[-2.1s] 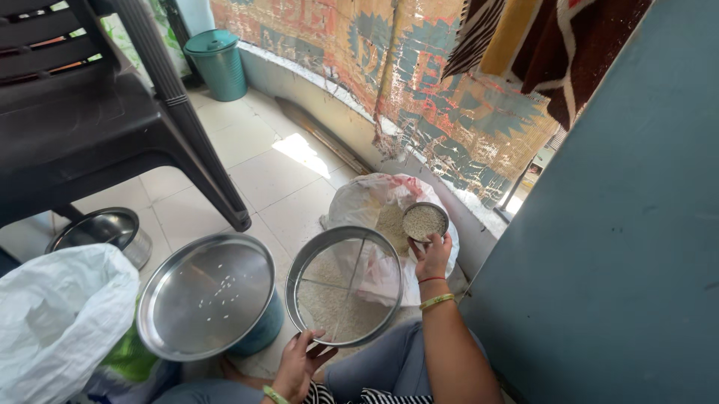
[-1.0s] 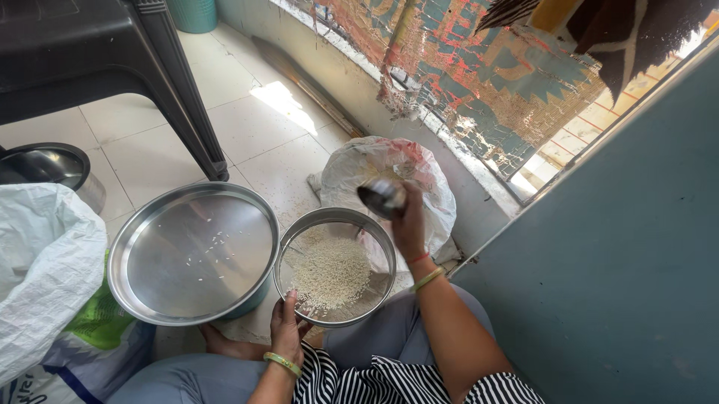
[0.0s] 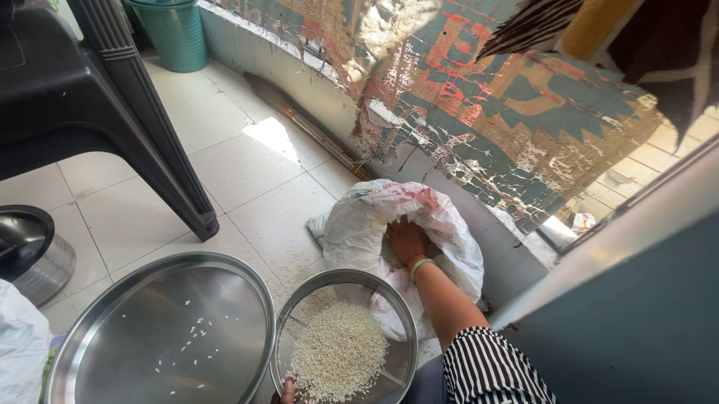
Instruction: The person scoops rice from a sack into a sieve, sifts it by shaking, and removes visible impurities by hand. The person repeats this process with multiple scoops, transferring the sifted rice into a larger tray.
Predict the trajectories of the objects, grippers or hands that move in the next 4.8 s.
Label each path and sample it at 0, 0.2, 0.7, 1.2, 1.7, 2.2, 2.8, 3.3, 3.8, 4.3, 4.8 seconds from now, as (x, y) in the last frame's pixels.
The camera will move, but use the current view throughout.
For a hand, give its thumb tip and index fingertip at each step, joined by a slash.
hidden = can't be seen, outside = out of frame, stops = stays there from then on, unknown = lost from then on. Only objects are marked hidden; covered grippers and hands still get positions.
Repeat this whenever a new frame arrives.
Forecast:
round metal sieve: (344, 340) (344, 339) (341, 341) (339, 343) (339, 345) (337, 348) (335, 354) (335, 351) (339, 341) stops
small steel cup: hidden hidden hidden hidden (386, 253) (402, 259) (342, 323) (398, 259) (394, 237) stops
left hand: (290, 364)/(292, 363) (290, 364)/(290, 363) (288, 380)/(288, 378) (291, 380)/(288, 381) (294, 382)/(286, 376) (295, 383)/(293, 380) (297, 393)/(295, 382) (298, 395)/(293, 384) (302, 383)/(293, 377) (303, 383)/(287, 373) (306, 381)/(293, 378)
right hand: (394, 235)/(393, 230) (399, 230)/(395, 224) (413, 244)/(416, 235) (377, 258)/(386, 241) (386, 236)/(381, 233) (408, 262)/(401, 246) (371, 319)/(362, 301) (403, 257)/(403, 257) (404, 234)/(409, 230) (391, 232)/(400, 222) (394, 234)/(391, 229)

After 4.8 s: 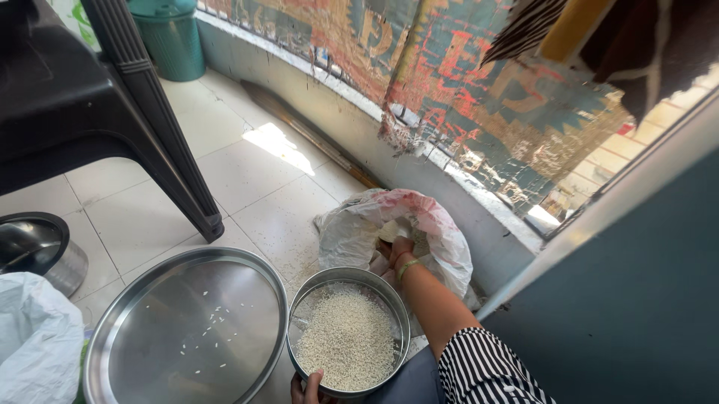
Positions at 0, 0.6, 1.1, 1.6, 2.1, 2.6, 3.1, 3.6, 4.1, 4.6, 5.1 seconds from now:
round metal sieve: (348, 331) (344, 329) (343, 331) (369, 318) (376, 307) (352, 319) (382, 297) (347, 317) (375, 283) (372, 280) (367, 282)
small steel cup: (388, 236) (361, 320) (400, 248) (397, 239) stops
left hand: (318, 370)/(304, 369) (324, 367)/(315, 364) (315, 366)/(311, 356) (301, 355)/(323, 336) (304, 352)/(333, 337) (296, 359)/(317, 340) (305, 365)/(329, 340) (279, 351)/(309, 335) (286, 360)/(300, 335) (286, 360)/(300, 336) (279, 367)/(292, 339)
right hand: (393, 232)/(390, 229) (386, 317)/(381, 288) (408, 266)/(425, 254) (422, 290)/(419, 285) (427, 277)/(409, 279) (412, 287)/(403, 283) (430, 269)/(417, 272) (399, 295)/(391, 282) (431, 278)/(425, 272) (424, 279)/(419, 275) (420, 282)/(412, 279)

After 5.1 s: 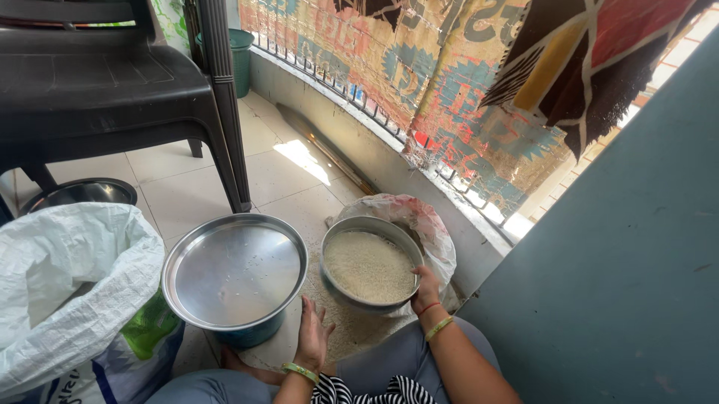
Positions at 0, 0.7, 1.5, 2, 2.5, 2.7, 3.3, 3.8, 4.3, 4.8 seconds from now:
round metal sieve: (372, 264) (367, 270) (368, 269) (364, 274) (359, 283) (363, 273) (358, 286) (365, 271) (373, 264) (355, 282)
left hand: (302, 301)/(308, 295) (302, 299)/(300, 290) (305, 301)/(298, 293) (306, 299)/(297, 287) (308, 300)/(301, 290) (306, 300)/(298, 291) (307, 299)/(300, 290) (305, 303)/(300, 292) (304, 305)/(297, 297) (325, 315)/(308, 296)
right hand: (416, 268)/(410, 266) (416, 273)/(406, 268) (414, 272)/(409, 270) (411, 272)/(404, 271) (408, 276)/(402, 269) (411, 270)/(405, 270) (407, 279)/(402, 274) (413, 270)/(410, 271) (415, 271)/(413, 271) (404, 282)/(398, 266)

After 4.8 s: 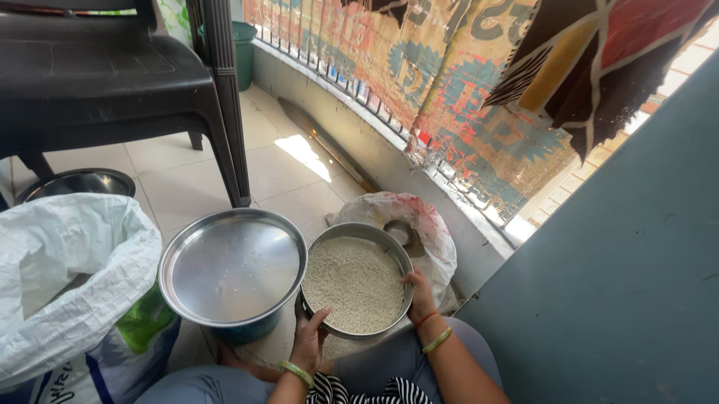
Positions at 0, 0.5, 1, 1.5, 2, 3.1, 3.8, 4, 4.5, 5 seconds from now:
round metal sieve: (356, 279) (344, 297) (356, 302) (354, 301) (353, 298) stops
left hand: (326, 312)/(309, 292) (300, 301)/(302, 296) (306, 299)/(308, 300) (307, 302)/(308, 292) (310, 305)/(310, 284) stops
right hand: (406, 280)/(400, 264) (386, 279)/(380, 262) (360, 286)/(349, 262) (379, 315)/(369, 322) (378, 286)/(367, 262) (356, 296)/(338, 279) (376, 288)/(362, 263) (361, 314)/(329, 307) (356, 314)/(338, 312) (374, 307)/(351, 295)

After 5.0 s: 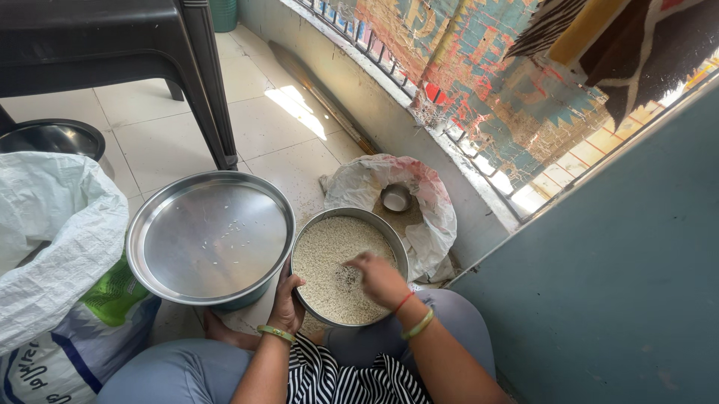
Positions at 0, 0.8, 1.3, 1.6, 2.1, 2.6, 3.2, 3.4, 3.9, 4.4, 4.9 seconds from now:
right hand: (367, 279)/(344, 266) (341, 301)/(328, 302) (357, 277)/(346, 273) (349, 235)/(345, 214) (364, 280)/(353, 285) (360, 258)/(339, 238) (375, 292)/(348, 301) (388, 298)/(370, 306) (380, 272)/(361, 248) (363, 239)/(359, 216) (379, 278)/(356, 287)

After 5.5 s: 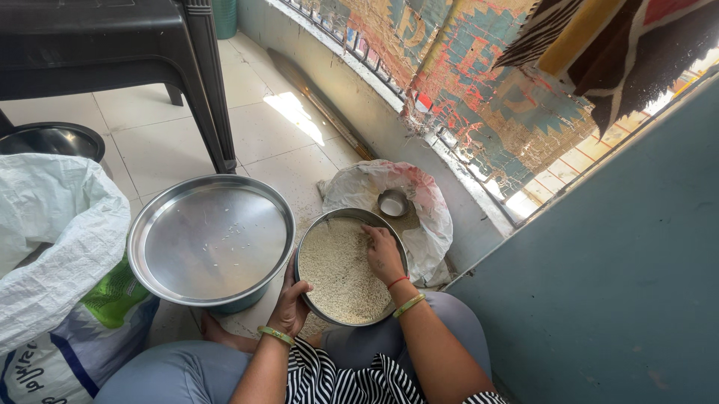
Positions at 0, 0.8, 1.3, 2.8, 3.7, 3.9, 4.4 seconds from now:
round metal sieve: (351, 267) (351, 267) (349, 267) (345, 254) (382, 245) (353, 250) (380, 242)
left hand: (310, 287)/(300, 248) (311, 287)/(300, 250) (312, 285)/(300, 251) (288, 258)/(309, 248) (321, 267)/(327, 254) (296, 259)/(312, 252) (314, 267)/(322, 251)
right hand: (371, 250)/(362, 227) (354, 305)/(335, 303) (364, 287)/(356, 271) (400, 247)/(394, 236) (428, 225)/(405, 234) (409, 232)/(397, 232) (429, 231)/(410, 233)

